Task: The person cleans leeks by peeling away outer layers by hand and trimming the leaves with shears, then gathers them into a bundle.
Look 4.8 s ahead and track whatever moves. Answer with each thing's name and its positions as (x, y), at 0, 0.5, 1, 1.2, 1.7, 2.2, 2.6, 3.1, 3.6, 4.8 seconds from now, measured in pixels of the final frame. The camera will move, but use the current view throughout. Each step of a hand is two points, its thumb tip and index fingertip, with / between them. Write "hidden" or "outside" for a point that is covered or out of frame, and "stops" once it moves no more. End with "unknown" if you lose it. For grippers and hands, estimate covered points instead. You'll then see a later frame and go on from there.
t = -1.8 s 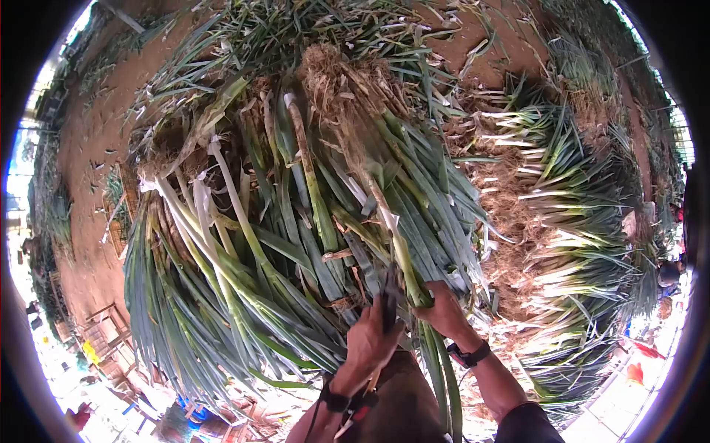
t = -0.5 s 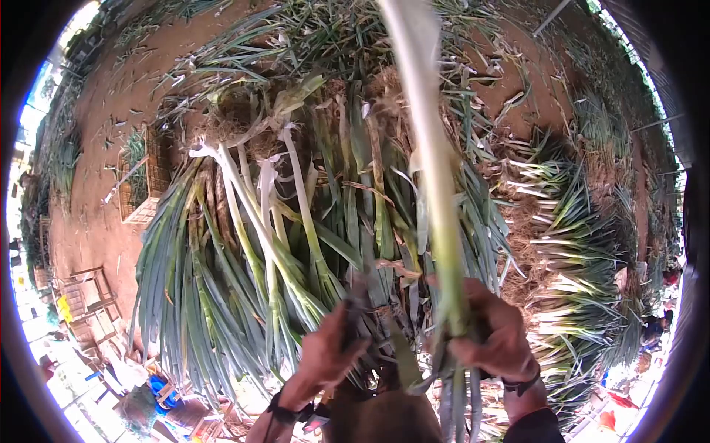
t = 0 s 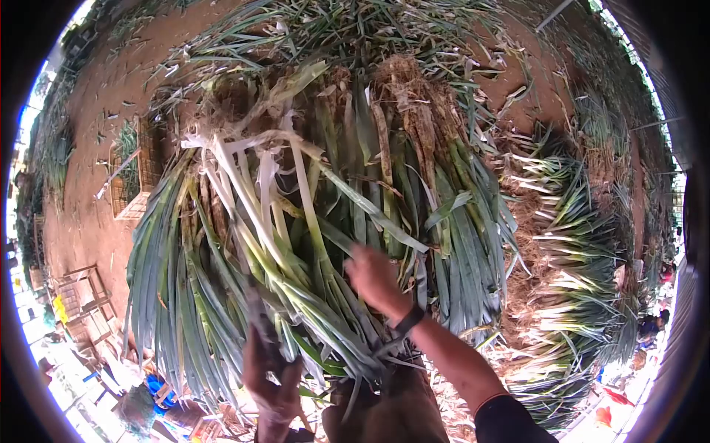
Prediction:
air gun tool with hose: (264, 332) (338, 328) (352, 347) (400, 361) (451, 361) (445, 262) (434, 236) (390, 302) (264, 324) (402, 339)
leek: (390, 216) (378, 210) (492, 130) (475, 250) (452, 280) (451, 271) (446, 272) (418, 271) (222, 247) (222, 247)
leek: hidden hidden hidden hidden hidden hidden hidden hidden (336, 158) (477, 221)
left hand: (292, 361)/(254, 325) (352, 369)/(320, 332) (371, 387)/(333, 352) (412, 404)/(382, 369) (459, 399)/(437, 370) (460, 286)/(442, 276) (446, 260)/(426, 256) (405, 338)/(382, 304) (302, 363)/(253, 327) (412, 384)/(381, 349)
right hand: (347, 261)/(354, 254) (374, 225)/(387, 220) (483, 156)/(483, 142) (476, 271)/(476, 257) (462, 313)/(462, 292) (463, 306)/(466, 282) (459, 306)/(458, 291) (435, 330)/(429, 303) (314, 170)/(318, 179) (494, 260)/(489, 232)

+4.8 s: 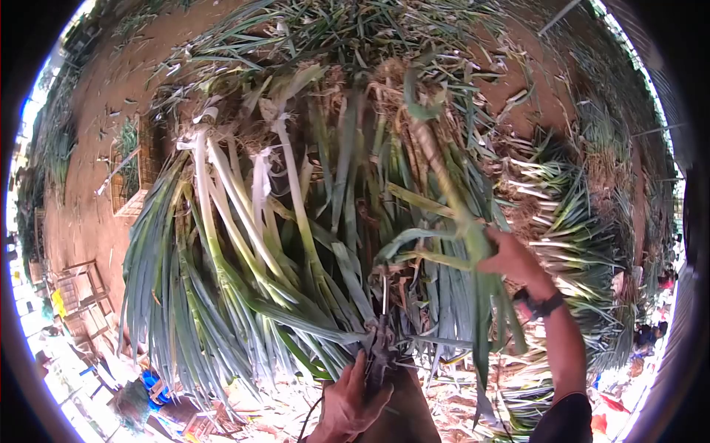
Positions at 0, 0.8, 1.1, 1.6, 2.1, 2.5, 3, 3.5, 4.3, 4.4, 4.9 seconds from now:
air gun tool with hose: (382, 343) (435, 340) (427, 268) (432, 363) (238, 352) (287, 341) (359, 344) (395, 346) (417, 372) (423, 381) (438, 373)
leek: (468, 227) (428, 297) (427, 298) (439, 297) (280, 299) (282, 256) stops
thick curved leek: hidden hidden hidden hidden hidden hidden (431, 224) (453, 260) (452, 281) (457, 298) (458, 299)
left hand: (390, 389)/(360, 352) (442, 364)/(425, 339) (438, 291)/(426, 285) (436, 404)/(417, 373) (272, 386)/(251, 354) (321, 380)/(277, 341) (369, 381)/(346, 349) (404, 383)/(379, 351) (414, 414)/(400, 380) (420, 424)/(405, 390) (439, 405)/(427, 375)
right hand: (479, 268)/(476, 239) (451, 343)/(459, 316) (448, 337)/(451, 320) (458, 335)/(458, 322) (340, 393)/(326, 346) (438, 235)/(459, 213) (442, 255)/(440, 249) (490, 279)/(496, 264) (449, 318)/(463, 292) (452, 334)/(467, 301) (456, 340)/(466, 306)

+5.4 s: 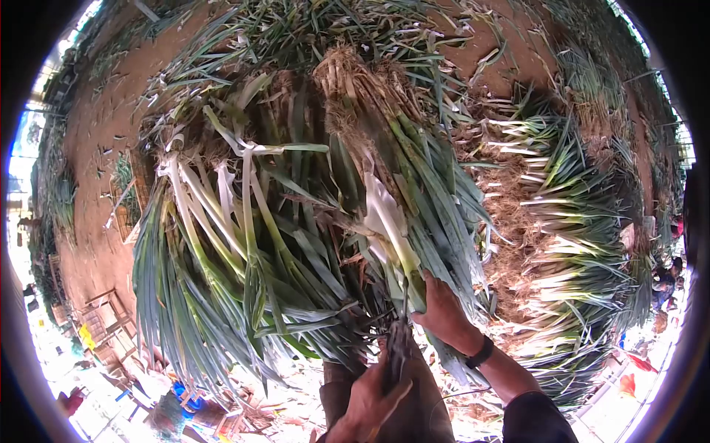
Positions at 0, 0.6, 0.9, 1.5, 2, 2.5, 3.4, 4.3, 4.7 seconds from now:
air gun tool with hose: (399, 343) (377, 247) (367, 217) (348, 313) (150, 315) (296, 324) (384, 343) (376, 238) (362, 202)
thick curved leek: (410, 268) (412, 281) (415, 278) (392, 270) (165, 274) (207, 273) stops
leek: hidden hidden hidden hidden hidden (406, 234) (414, 282) (405, 265) (400, 261)
left hand: (407, 380)/(388, 350) (388, 271)/(368, 257) (373, 243)/(358, 236) (351, 355)/(335, 316) (192, 350)/(157, 328) (319, 359)/(278, 323) (394, 384)/(366, 350) (384, 254)/(370, 245) (374, 220)/(365, 218)
right hand: (413, 314)/(429, 270) (421, 330)/(429, 292) (425, 324)/(431, 287) (387, 373)/(388, 287) (185, 316)/(183, 286) (412, 235)/(413, 226) (420, 315)/(421, 291) (423, 303)/(422, 287) (417, 299)/(419, 267)

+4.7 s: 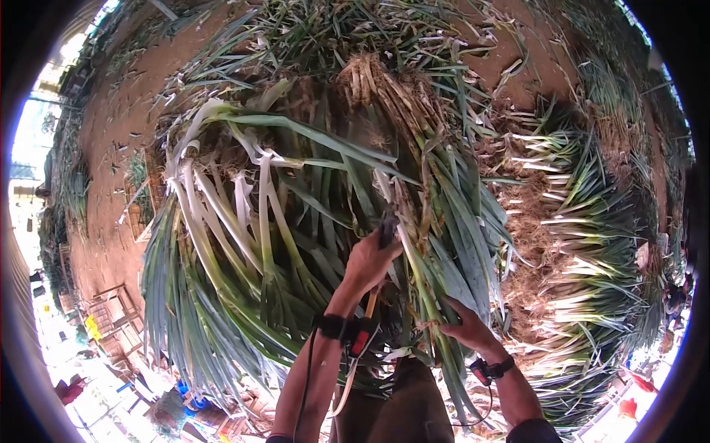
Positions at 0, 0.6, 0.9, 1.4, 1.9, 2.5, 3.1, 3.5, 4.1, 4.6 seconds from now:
air gun tool with hose: (387, 227) (267, 342) (166, 353) (329, 343) (409, 368) (424, 352) (403, 237) (396, 194) (313, 327) (202, 352)
leek: (423, 288) (328, 336) (200, 302) (217, 280) stops
thin leek: hidden hidden hidden (415, 275) (431, 295) (439, 282) (425, 280) (422, 275) (354, 354) (263, 315)
left hand: (399, 247)/(389, 243) (275, 394)/(259, 354) (202, 392)/(182, 369) (345, 383)/(311, 344) (417, 408)/(392, 378) (434, 391)/(409, 359) (413, 258)/(394, 254) (406, 217)/(387, 214) (318, 360)/(304, 322) (224, 382)/(192, 349)
right hand: (438, 329)/(442, 295) (338, 429)/(327, 378) (209, 352)/(212, 327) (419, 282)/(420, 274) (432, 320)/(443, 307) (440, 308)/(449, 280) (431, 305)/(445, 263) (428, 305)/(436, 268) (386, 426)/(393, 339) (290, 346)/(285, 325)

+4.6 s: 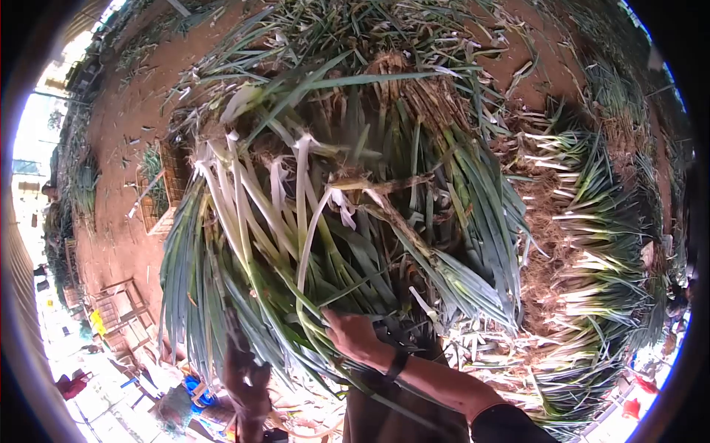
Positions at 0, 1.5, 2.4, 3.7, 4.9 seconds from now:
air gun tool with hose: (236, 338) (447, 357) (404, 244) (186, 291) (186, 291)
thin leek: (301, 299) (320, 301) (320, 301) hidden hidden
leek: (427, 253) (441, 270) (434, 267) hidden hidden
bundle of peeled leeks: hidden hidden hidden (270, 243) (286, 232)
left hand: (264, 368)/(229, 334) (457, 390)/(432, 361) (415, 260)/(400, 260) (250, 266)/(228, 253) (300, 265)/(275, 250)
right hand: (327, 331)/(324, 309) (452, 308)/(461, 294) (447, 304)/(448, 287) (307, 240)/(317, 212) (308, 229)/(303, 228)

